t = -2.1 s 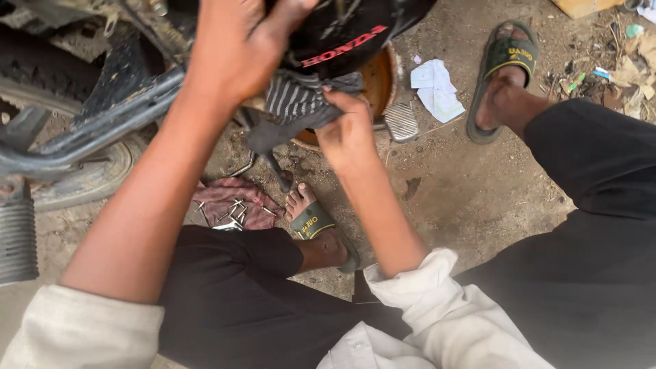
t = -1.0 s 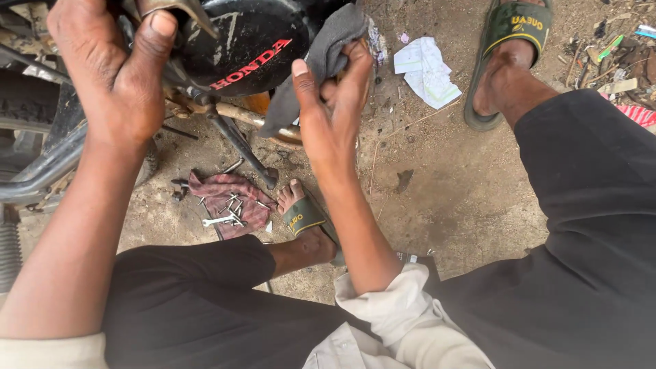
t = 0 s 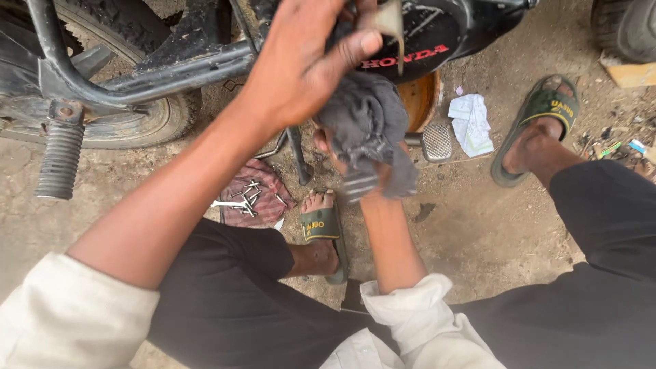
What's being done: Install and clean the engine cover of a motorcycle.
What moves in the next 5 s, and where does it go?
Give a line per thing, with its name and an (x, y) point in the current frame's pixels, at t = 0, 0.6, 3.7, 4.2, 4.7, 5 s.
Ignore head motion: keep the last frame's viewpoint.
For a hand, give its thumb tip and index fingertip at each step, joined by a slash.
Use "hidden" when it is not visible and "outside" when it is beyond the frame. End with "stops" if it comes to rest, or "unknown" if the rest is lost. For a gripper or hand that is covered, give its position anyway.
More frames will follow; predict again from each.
grey striped rag: (367, 128) (348, 134) hidden hidden (240, 173) (244, 176)
steel bolts: hidden hidden (300, 195) (297, 191) (293, 187) (290, 185)
right hand: (368, 136)/(346, 101) (465, 106)/(422, 82) (298, 185)/(294, 179) (275, 190)/(269, 185) (272, 191)/(264, 181) (283, 179)/(279, 174)

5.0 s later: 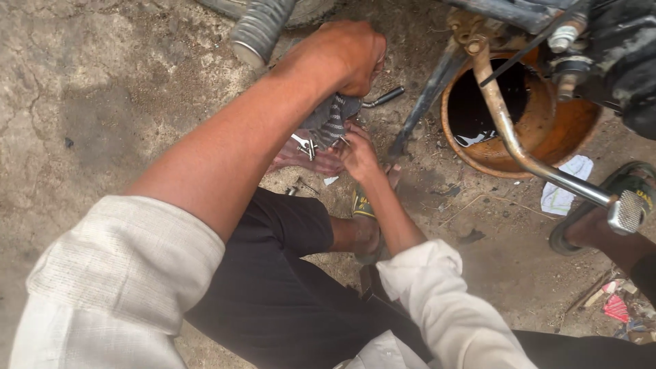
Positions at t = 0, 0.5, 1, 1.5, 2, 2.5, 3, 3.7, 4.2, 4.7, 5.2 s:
grey striped rag: (330, 118) (487, 136) outside outside outside outside outside outside outside outside outside
small metal bracket: hidden (569, 126) outside outside outside outside outside outside outside outside outside
steel bolts: (344, 140) (544, 177) hidden hidden hidden outside outside outside outside hidden hidden
left hand: (351, 83)/(368, 74) (570, 109)/(605, 99) outside outside outside outside outside outside outside outside outside
right hand: (341, 131)/(338, 124) (597, 180)/(544, 142) outside outside outside outside outside outside outside outside outside

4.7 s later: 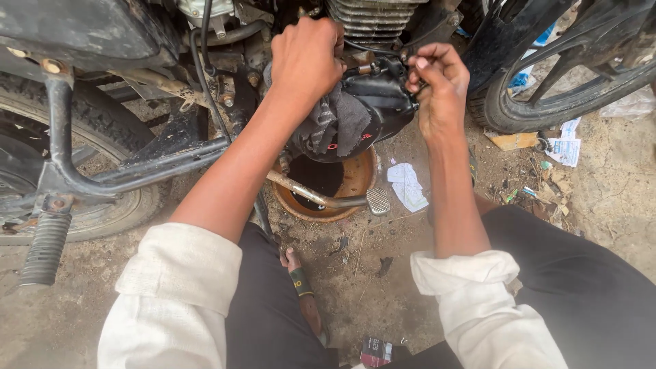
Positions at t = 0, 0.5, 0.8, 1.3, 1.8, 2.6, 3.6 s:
grey striped rag: (334, 123) (349, 114) (345, 118) (344, 119) (344, 121) (346, 115) (354, 173)
small metal bracket: (362, 64) (374, 55) (355, 57) hidden hidden (363, 53) (389, 58)
left hand: (338, 64)/(333, 51) (332, 58)/(335, 55) (332, 59)/(334, 53) (331, 59)/(335, 49) (329, 57)/(337, 49) (335, 44)/(336, 33) (339, 82)/(321, 89)
right hand: (414, 63)/(421, 56) (421, 69)/(433, 63) (358, 60)/(370, 53) (366, 59)/(361, 57) (371, 75)/(364, 73) (361, 65)/(379, 43) (362, 143)/(380, 133)

